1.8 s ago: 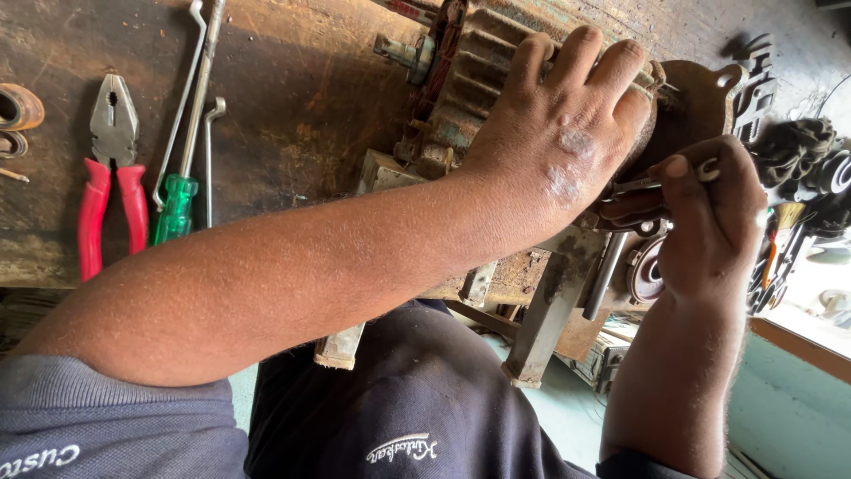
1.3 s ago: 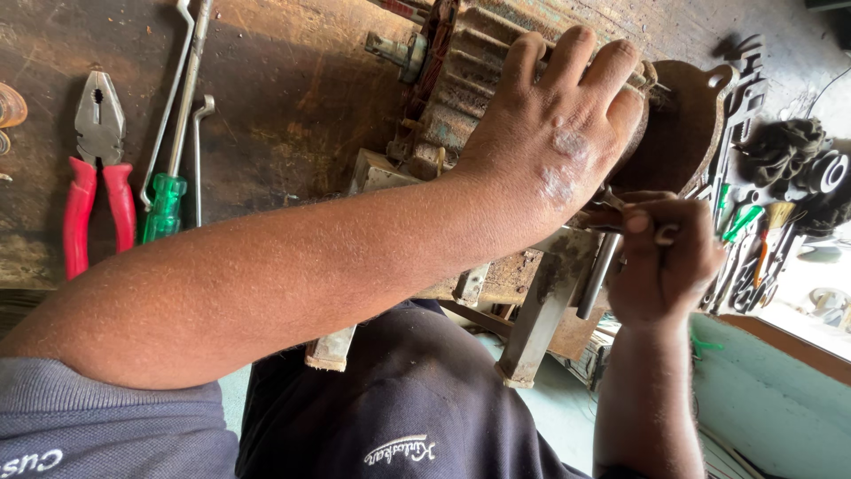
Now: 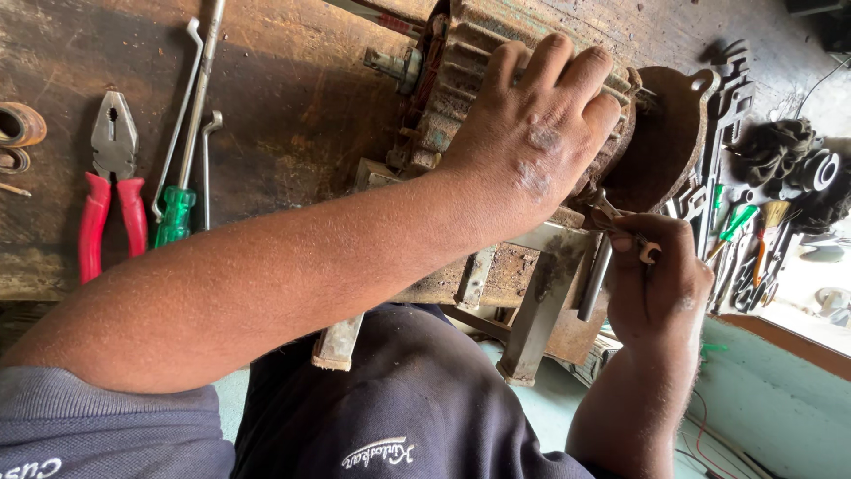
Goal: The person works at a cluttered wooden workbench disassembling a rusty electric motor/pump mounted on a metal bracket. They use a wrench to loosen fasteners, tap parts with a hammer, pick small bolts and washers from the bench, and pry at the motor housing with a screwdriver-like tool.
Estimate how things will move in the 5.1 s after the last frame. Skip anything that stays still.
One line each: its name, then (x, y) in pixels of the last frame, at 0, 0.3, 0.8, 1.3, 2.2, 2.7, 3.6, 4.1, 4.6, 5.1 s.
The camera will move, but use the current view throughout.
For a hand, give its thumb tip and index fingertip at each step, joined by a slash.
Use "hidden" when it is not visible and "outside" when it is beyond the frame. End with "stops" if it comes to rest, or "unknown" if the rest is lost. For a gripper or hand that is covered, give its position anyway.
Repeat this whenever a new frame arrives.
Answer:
small silver wrench: (622, 228) (608, 233) (608, 234) (630, 214) (603, 247) (609, 242) (607, 240) (624, 220) (592, 225) (573, 228)
rusty finned motor with metal bracket: (508, 106) (510, 103) (507, 102) (507, 103) (510, 99) (508, 101) (504, 102) (507, 107) (515, 108) (519, 121)
left hand: (572, 137)/(581, 106) (577, 139)/(583, 110) (578, 144)/(580, 113) (580, 140)/(579, 112) (577, 144)/(577, 117) (575, 147)/(574, 123) (571, 147)/(576, 119) (561, 126)/(574, 96) (534, 122)/(555, 90) (543, 293)/(559, 255)
right hand: (626, 230)/(628, 226) (605, 240)/(612, 230) (607, 246)/(611, 237) (641, 211)/(636, 211) (600, 255)/(608, 250) (609, 252)/(612, 245) (603, 253)/(606, 247) (630, 226)/(625, 226) (637, 210)/(638, 205) (542, 261)/(555, 230)

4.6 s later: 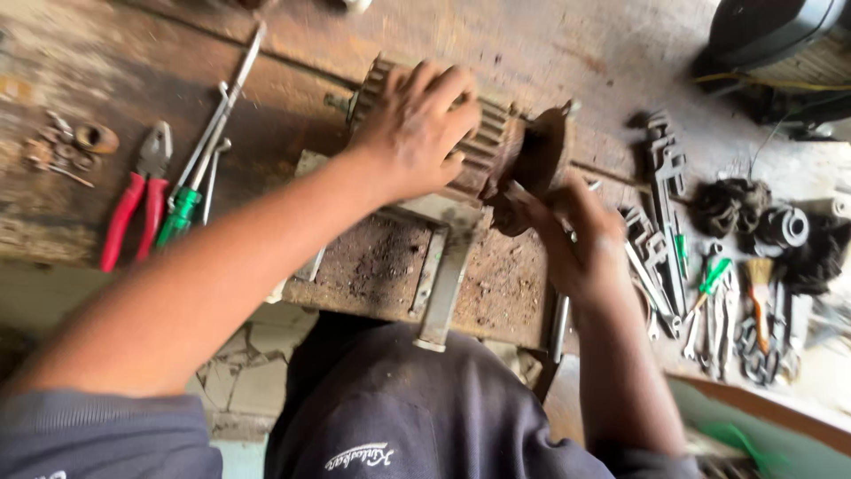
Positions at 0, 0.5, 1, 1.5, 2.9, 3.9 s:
small silver wrench: (531, 248) (531, 266) stops
gray-blue steel chisel: hidden (570, 207) (570, 207) (570, 207) (614, 264) (590, 275)
left hand: (455, 151)/(461, 123) (466, 286)/(464, 238) (443, 275)/(436, 235) (433, 274)/(419, 247) (414, 253)/(415, 163) (366, 251)/(421, 183)
right hand: (541, 213)/(541, 209) (511, 303)/(518, 271) (618, 303)/(629, 299) (655, 328)/(666, 320) (630, 273)/(630, 265) (589, 255)/(579, 261)

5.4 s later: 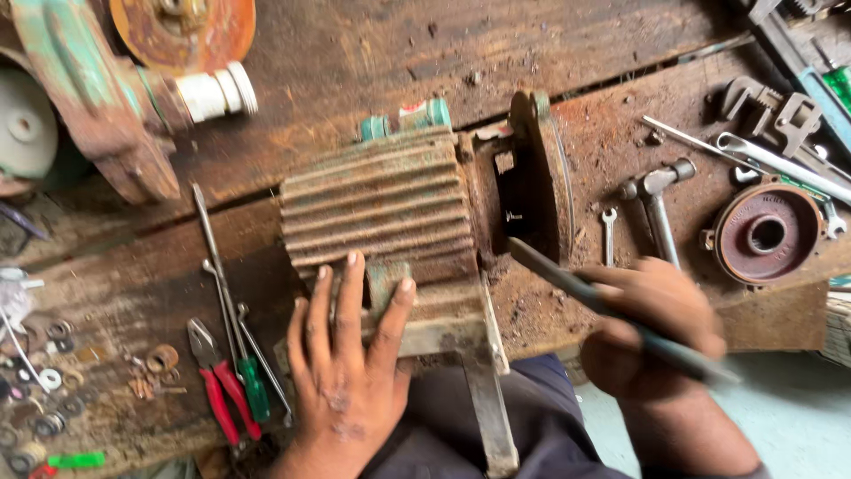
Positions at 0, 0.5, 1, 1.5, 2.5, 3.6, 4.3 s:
gray-blue steel chisel: (622, 311) (559, 309) (557, 307) (625, 319) (578, 298) (633, 137) (535, 176)
left hand: (404, 357)/(404, 282) (398, 353)/(401, 278) (401, 359)/(407, 282) (401, 352)/(404, 274) (415, 356)/(413, 276) (441, 330)/(406, 254) (511, 358)/(438, 337)
right hand: (598, 315)/(599, 282) (536, 310)/(548, 283) (541, 306)/(573, 283) (537, 296)/(548, 273) (560, 284)/(573, 260) (628, 90)/(695, 1) (526, 138)/(558, 94)

